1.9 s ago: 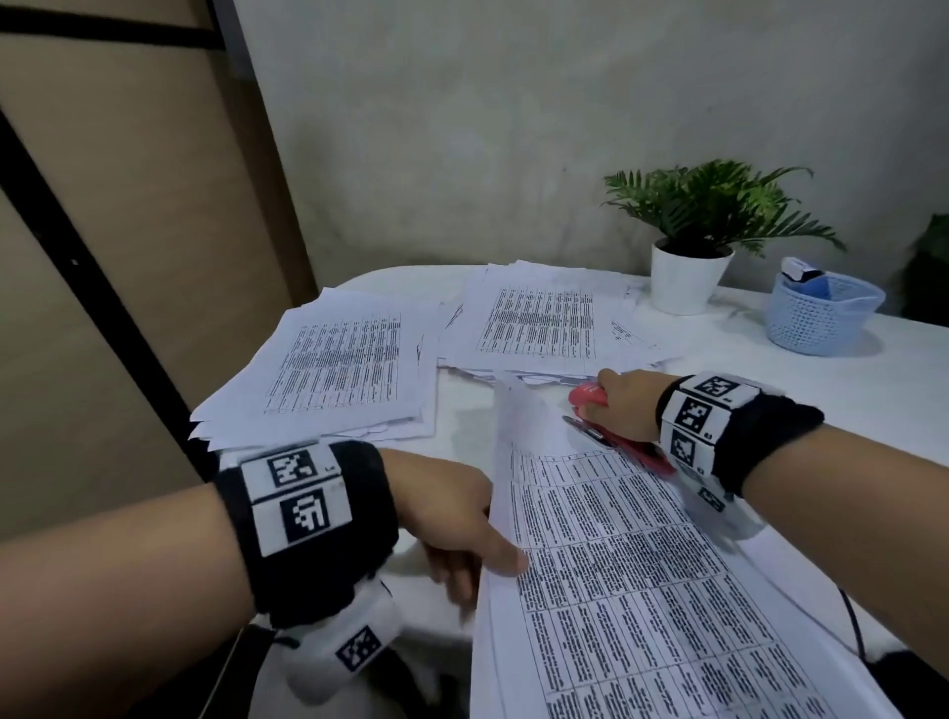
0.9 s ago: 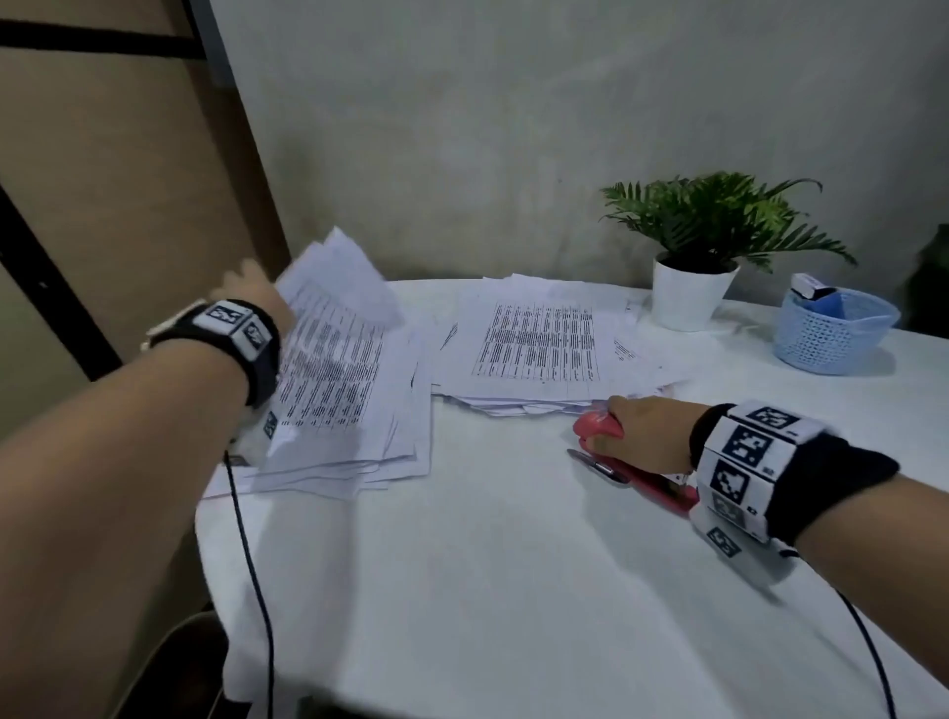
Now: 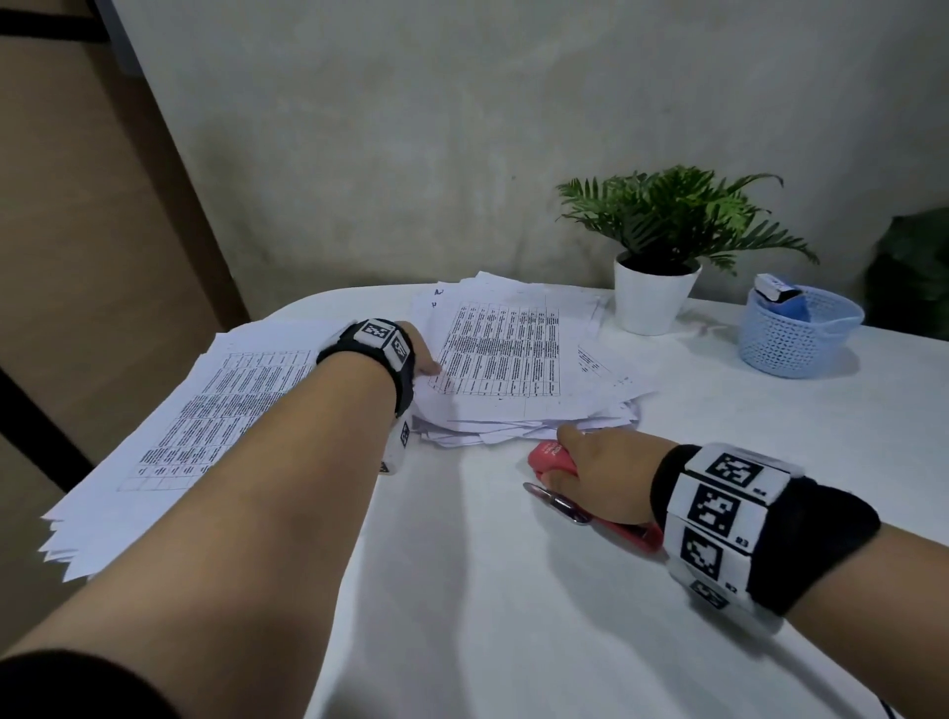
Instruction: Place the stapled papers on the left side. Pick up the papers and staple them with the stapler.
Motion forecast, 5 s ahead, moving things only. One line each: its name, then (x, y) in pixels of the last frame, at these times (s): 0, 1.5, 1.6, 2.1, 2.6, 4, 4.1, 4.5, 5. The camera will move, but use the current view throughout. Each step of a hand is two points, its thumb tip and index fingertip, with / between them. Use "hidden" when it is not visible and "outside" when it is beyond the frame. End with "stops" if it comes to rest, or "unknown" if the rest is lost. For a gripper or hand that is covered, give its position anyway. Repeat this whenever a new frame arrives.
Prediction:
red stapler: (593, 511) (663, 498) (674, 478) (639, 475) (597, 504) (539, 500) (536, 500) (519, 476) (521, 486)
printed paper set: (500, 351) (421, 479) (446, 536) outside outside outside stops
left hand: (445, 374)/(406, 368) (373, 435)/(352, 289) (377, 487)/(388, 367) (467, 671)/(441, 659) (507, 584)/(499, 492) (491, 606)/(489, 492) stops
right hand: (542, 465)/(560, 444) (606, 453)/(635, 439) (620, 433)/(656, 430) (585, 433)/(619, 421) (546, 467)/(572, 443) (521, 492)/(523, 458) (531, 497)/(517, 459) (502, 468)/(519, 444) (496, 455)/(522, 440)

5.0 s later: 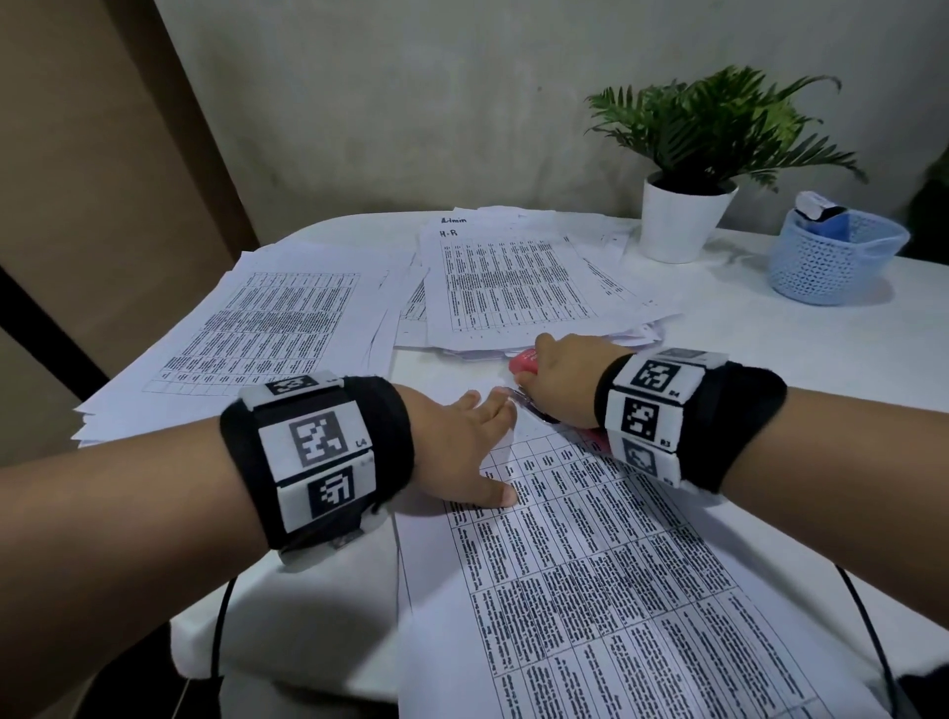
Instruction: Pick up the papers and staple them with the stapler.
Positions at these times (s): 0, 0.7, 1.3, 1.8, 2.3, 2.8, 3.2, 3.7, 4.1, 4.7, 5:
red stapler: (543, 400) (568, 402) (578, 414) (544, 451) (518, 415) (509, 416) (513, 433) (516, 434) (524, 418) (565, 412) (615, 421)
printed paper set: (601, 593) (599, 588) (599, 578) (607, 591) (608, 588) (608, 590) (610, 597) (612, 590) (616, 584) (604, 579) (601, 572)
left hand: (515, 500)/(509, 403) (515, 498)/(522, 406) (437, 499)/(443, 407) (462, 494)/(466, 410) (462, 493)/(469, 415) (463, 492)/(474, 415) (462, 492)/(469, 452) (464, 492)/(468, 443) (458, 490)/(467, 418) (453, 432)/(452, 371) (458, 422)/(414, 410)
right hand: (519, 368)/(544, 357) (512, 360)/(555, 376) (531, 383)/(560, 371) (509, 412)/(522, 399) (496, 402)/(508, 375) (484, 400)/(500, 375) (489, 402)/(501, 383) (488, 401)/(492, 388) (470, 371)/(503, 370) (512, 368)/(542, 365) (564, 376)/(588, 375)

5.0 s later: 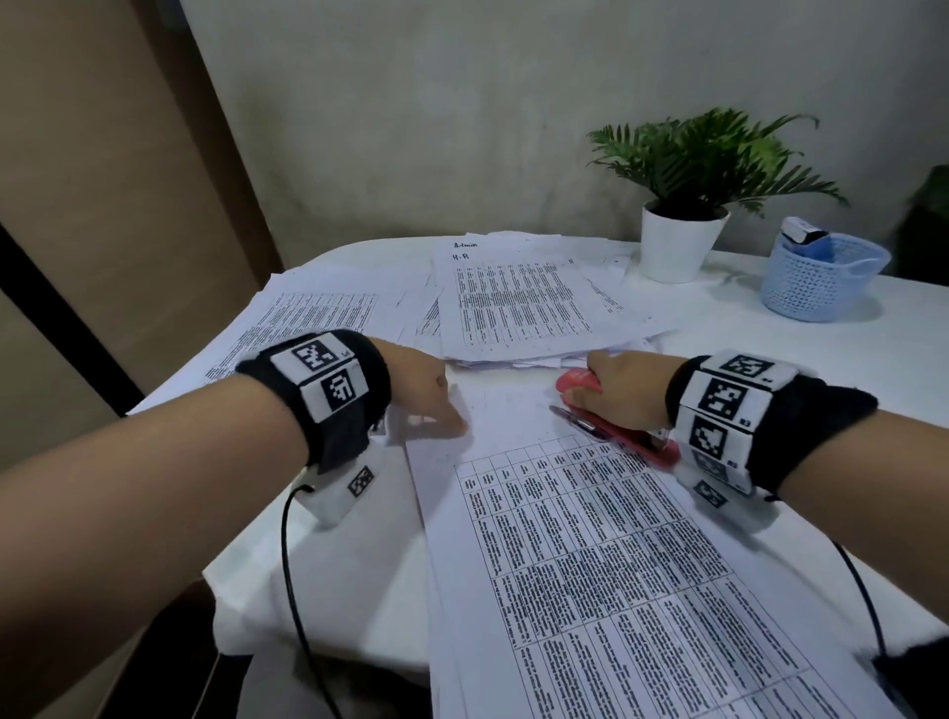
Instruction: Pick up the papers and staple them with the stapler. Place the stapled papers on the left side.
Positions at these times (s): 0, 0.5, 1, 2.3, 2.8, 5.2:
red stapler: (614, 426) (623, 430) (653, 417) (635, 431) (629, 430) (733, 387)
printed paper set: (602, 566) (604, 568) (349, 302) (299, 333) stops
paper set marked Admin H.R: (520, 302) (520, 302) (520, 302) (521, 304) (520, 301) (435, 396)
left hand: (470, 426)/(430, 414) (465, 486)/(453, 482) (285, 147)/(302, 150) (506, 305)/(449, 306) (476, 298)/(448, 295) (400, 243)/(414, 236)
right hand: (566, 383)/(589, 384) (580, 385)/(602, 381) (613, 366)/(644, 366) (589, 385)/(617, 390) (595, 380)/(607, 389) (696, 327)/(727, 346)

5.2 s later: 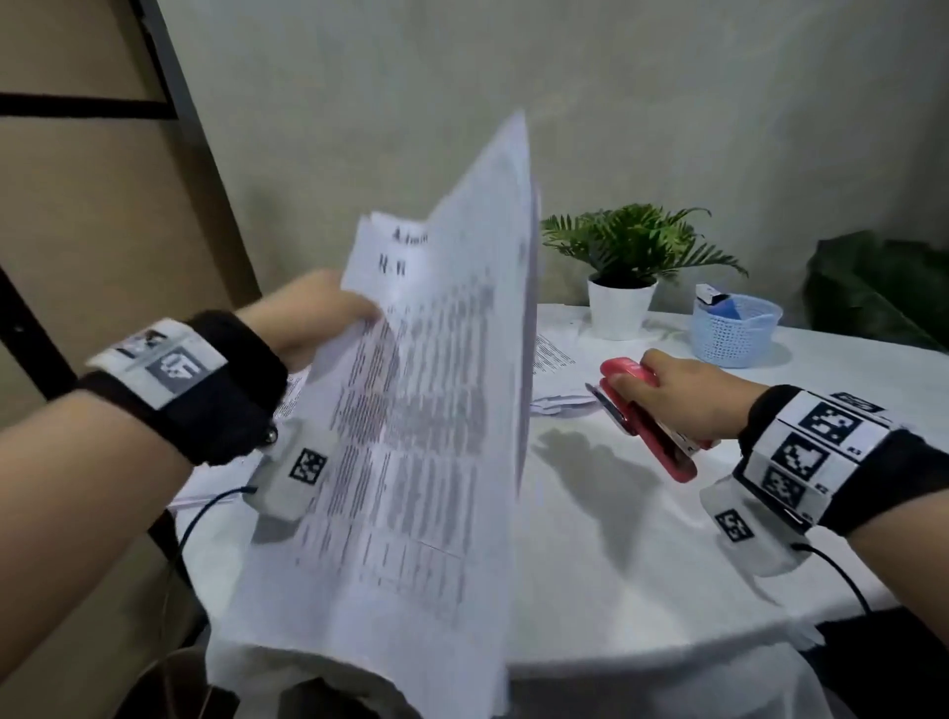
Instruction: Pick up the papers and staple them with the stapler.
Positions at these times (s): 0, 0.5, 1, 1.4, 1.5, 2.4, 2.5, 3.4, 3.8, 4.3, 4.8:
red stapler: (645, 418) (622, 399) (572, 442) (563, 448) (562, 449) (547, 444) (546, 444) (552, 429) (554, 428) (539, 426) (503, 470)
paper set marked Admin H.R: (408, 437) (501, 533) (558, 565) (558, 571) (557, 571) (552, 565) (553, 565) (557, 560) (557, 562) (549, 573) (547, 573)
left hand: (378, 314)/(389, 309) (389, 428)/(390, 408) (466, 427)/(455, 399) (509, 493)/(506, 433) (509, 494)/(508, 432) (510, 497)/(516, 436) (511, 496)/(515, 435) (511, 497)/(518, 436) (510, 495)/(516, 435) (443, 469)/(450, 425) (453, 503)/(457, 445)
right hand: (610, 371)/(640, 386) (587, 355)/(620, 365) (540, 402)/(563, 397) (529, 412)/(542, 412) (529, 415)/(549, 410) (527, 419)/(540, 408) (529, 425)/(537, 412) (508, 399)/(542, 410) (511, 398)/(544, 412) (509, 405)/(529, 406) (477, 443)/(489, 437)

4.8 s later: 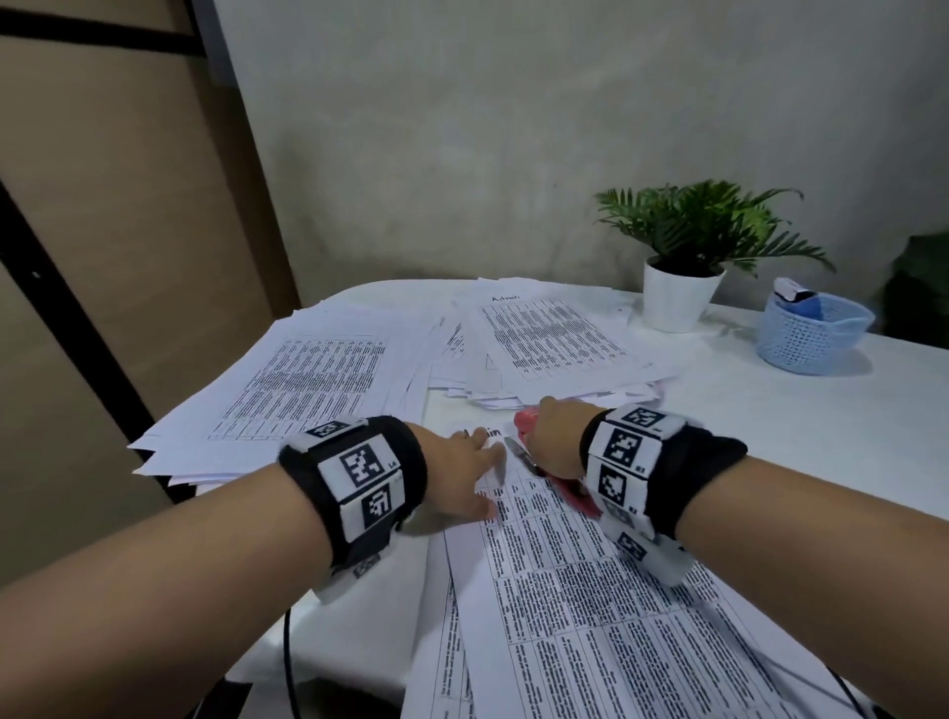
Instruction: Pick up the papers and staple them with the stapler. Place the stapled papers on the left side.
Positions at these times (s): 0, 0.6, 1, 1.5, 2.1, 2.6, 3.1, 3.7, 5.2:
red stapler: (552, 471) (543, 459) (542, 459) (517, 425) (543, 440) (545, 434) (600, 464) (606, 465) (622, 456)
paper set marked Admin H.R: (601, 593) (597, 582) (598, 581) (597, 578) (600, 583) (603, 583) (598, 581) (627, 593) (318, 364)
left hand: (498, 507)/(500, 439) (496, 506)/(501, 440) (496, 509)/(494, 461) (494, 506)/(499, 441) (494, 507)/(504, 453) (489, 509)/(503, 466) (479, 406)/(433, 436) (496, 549)/(468, 556) (484, 329)/(460, 334)
right hand: (526, 440)/(535, 432) (517, 425)/(528, 411) (519, 432)/(525, 417) (504, 414)/(522, 401) (501, 401)/(531, 415) (499, 396)/(540, 422) (552, 423)/(583, 436) (557, 424)/(590, 437) (579, 414)/(598, 417)

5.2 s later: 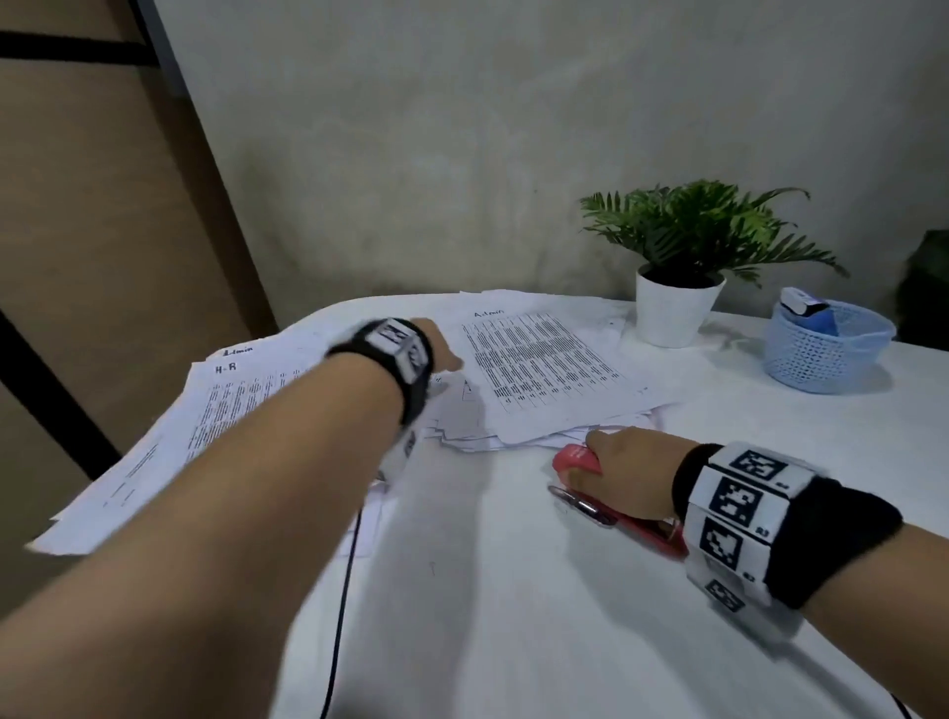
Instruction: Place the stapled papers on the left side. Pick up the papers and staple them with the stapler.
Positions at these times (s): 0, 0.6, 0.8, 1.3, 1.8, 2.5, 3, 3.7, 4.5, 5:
red stapler: (615, 508) (598, 505) (597, 500) (656, 461) (649, 465) (591, 507) (596, 522) (556, 478) (571, 496) (578, 488)
paper set marked Admin: (531, 356) (545, 353) (530, 356) (519, 383) (607, 637) (592, 661) (592, 673) (592, 659) (596, 670) (595, 667)
left hand: (459, 358)/(434, 363) (474, 361)/(454, 351) (451, 339)/(453, 324) (431, 354)/(460, 323) (450, 639)/(453, 643) (525, 569)/(520, 487) (525, 577)/(522, 486) (525, 579)/(524, 491) (523, 577)/(524, 494) (524, 576)/(532, 487)
right hand: (565, 461)/(588, 459) (562, 467)/(590, 457) (563, 464)/(590, 453) (600, 415)/(637, 427) (590, 422)/(633, 430) (554, 459)/(578, 453) (563, 479)/(576, 462) (543, 469)/(558, 446) (534, 453)/(556, 447) (526, 444)/(565, 461)

